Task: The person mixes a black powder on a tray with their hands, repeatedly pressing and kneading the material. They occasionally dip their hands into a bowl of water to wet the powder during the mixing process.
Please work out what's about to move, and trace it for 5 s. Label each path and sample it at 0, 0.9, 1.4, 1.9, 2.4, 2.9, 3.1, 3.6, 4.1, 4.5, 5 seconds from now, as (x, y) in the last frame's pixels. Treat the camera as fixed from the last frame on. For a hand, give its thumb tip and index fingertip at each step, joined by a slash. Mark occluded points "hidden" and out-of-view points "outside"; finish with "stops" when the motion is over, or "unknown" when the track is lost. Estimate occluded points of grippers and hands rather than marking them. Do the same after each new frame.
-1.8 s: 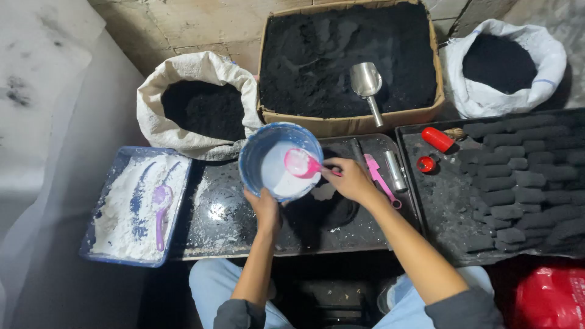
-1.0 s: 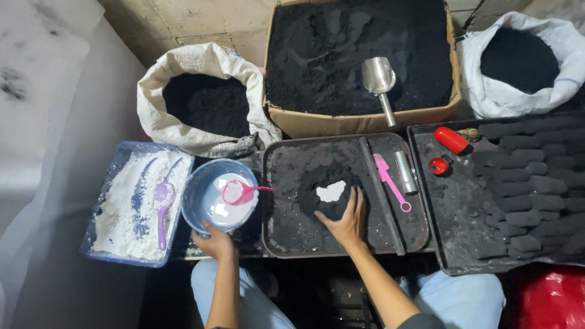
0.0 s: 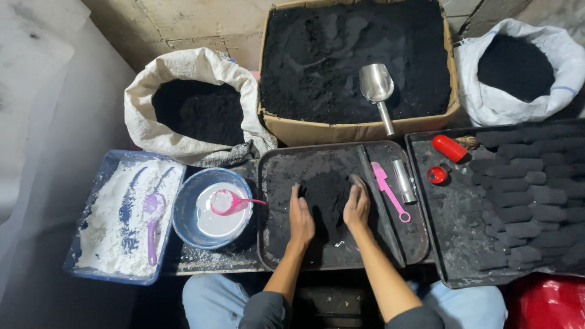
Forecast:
left hand: (300, 199)/(297, 186) (299, 210)/(295, 194) (301, 209)/(298, 195) (300, 210)/(298, 197) (302, 210)/(298, 196) (301, 210)/(298, 197) (301, 211)/(297, 197) (302, 210)/(298, 196) (319, 210)/(311, 190) (318, 210)/(317, 194) (316, 201)/(314, 204)
right hand: (357, 185)/(352, 176) (310, 221)/(307, 190) (320, 211)/(314, 201) (314, 204)/(319, 196) (320, 219)/(325, 182) (322, 218)/(318, 198) (318, 204)/(319, 199) (315, 227)/(317, 190) (326, 193)/(325, 173) (321, 216)/(323, 198) (320, 205)/(328, 207)

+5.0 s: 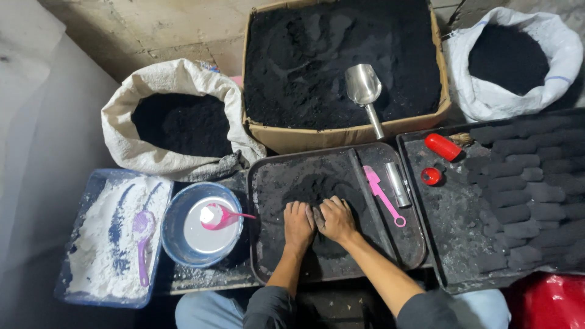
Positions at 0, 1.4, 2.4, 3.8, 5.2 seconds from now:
left hand: (309, 209)/(308, 211) (303, 191)/(299, 176) (315, 195)/(319, 182) (314, 195)/(308, 212) (311, 202)/(310, 192)
right hand: (314, 213)/(323, 214) (319, 213)/(315, 205) (323, 222)/(322, 200) (326, 214)/(329, 208) (324, 210)/(324, 199)

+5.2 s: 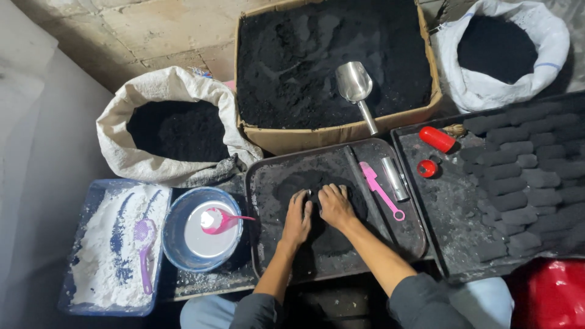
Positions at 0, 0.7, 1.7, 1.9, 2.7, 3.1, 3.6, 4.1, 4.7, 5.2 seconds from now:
left hand: (308, 200)/(307, 190) (304, 193)/(304, 178) (311, 197)/(310, 211) (307, 198)/(310, 198) (314, 211)/(304, 194) (312, 209)/(306, 193) (315, 210)/(310, 196) (318, 211)/(312, 206) (313, 208)/(309, 215) (300, 206)/(294, 193)
right hand: (324, 208)/(323, 197) (315, 197)/(311, 182) (329, 201)/(327, 188) (318, 228)/(327, 200) (323, 212)/(316, 194) (331, 224)/(343, 198) (318, 209)/(312, 195) (318, 194)/(312, 184) (327, 187)/(330, 188) (305, 204)/(295, 189)

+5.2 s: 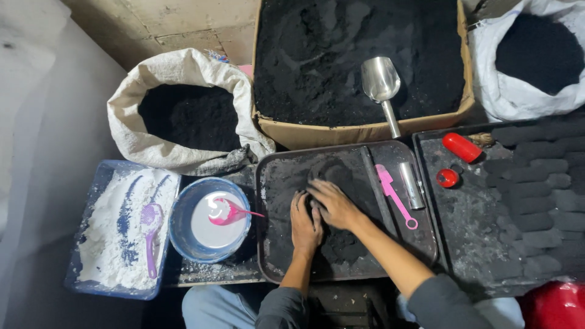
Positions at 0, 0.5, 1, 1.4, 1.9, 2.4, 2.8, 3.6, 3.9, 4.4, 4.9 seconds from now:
left hand: (312, 208)/(306, 194) (324, 209)/(320, 195) (325, 208)/(316, 216) (323, 207)/(321, 207) (324, 206)/(320, 207) (319, 203)/(315, 203) (318, 204)/(314, 204) (316, 204)/(314, 204) (317, 204)/(314, 202) (317, 204)/(318, 194) (317, 205)/(316, 193)
right hand: (316, 205)/(308, 189) (329, 220)/(327, 208) (330, 203)/(321, 186) (340, 202)/(326, 189) (342, 200)/(335, 189) (327, 186)/(324, 174) (326, 188)/(328, 186) (313, 180)/(309, 173) (335, 207)/(328, 198) (330, 197)/(329, 191) (326, 203)/(320, 192)

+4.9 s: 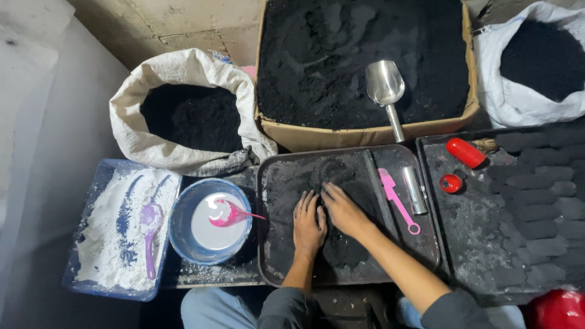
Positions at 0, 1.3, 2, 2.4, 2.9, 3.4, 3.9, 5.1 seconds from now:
left hand: (319, 208)/(318, 196) (320, 208)/(321, 199) (319, 207)/(320, 199) (319, 207)/(319, 199) (319, 207)/(319, 198) (319, 207)/(319, 199) (316, 208)/(318, 197) (320, 210)/(317, 209)
right hand: (328, 206)/(322, 194) (337, 202)/(337, 200) (339, 205)/(341, 203) (334, 203)/(340, 205) (334, 198)/(327, 189) (346, 198)/(345, 194) (325, 219)/(321, 202) (342, 230)/(332, 203)

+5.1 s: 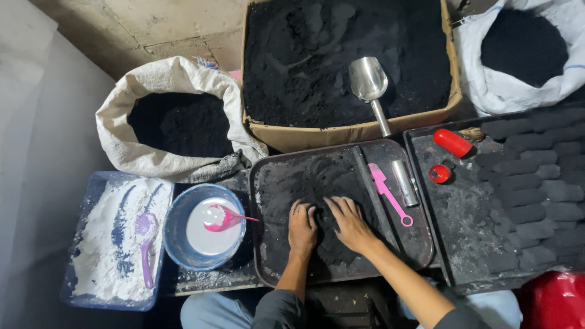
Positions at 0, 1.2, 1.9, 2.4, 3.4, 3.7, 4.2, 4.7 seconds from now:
left hand: (314, 208)/(311, 208) (320, 207)/(316, 205) (321, 208)/(317, 206) (320, 209)/(317, 210) (313, 206)/(308, 194) stops
right hand: (337, 227)/(325, 201) (341, 197)/(339, 195) (346, 201)/(340, 195) (337, 208)/(331, 195) (328, 197)/(330, 195) (326, 226)/(332, 204) (327, 215)/(321, 205) (322, 224)/(325, 194)

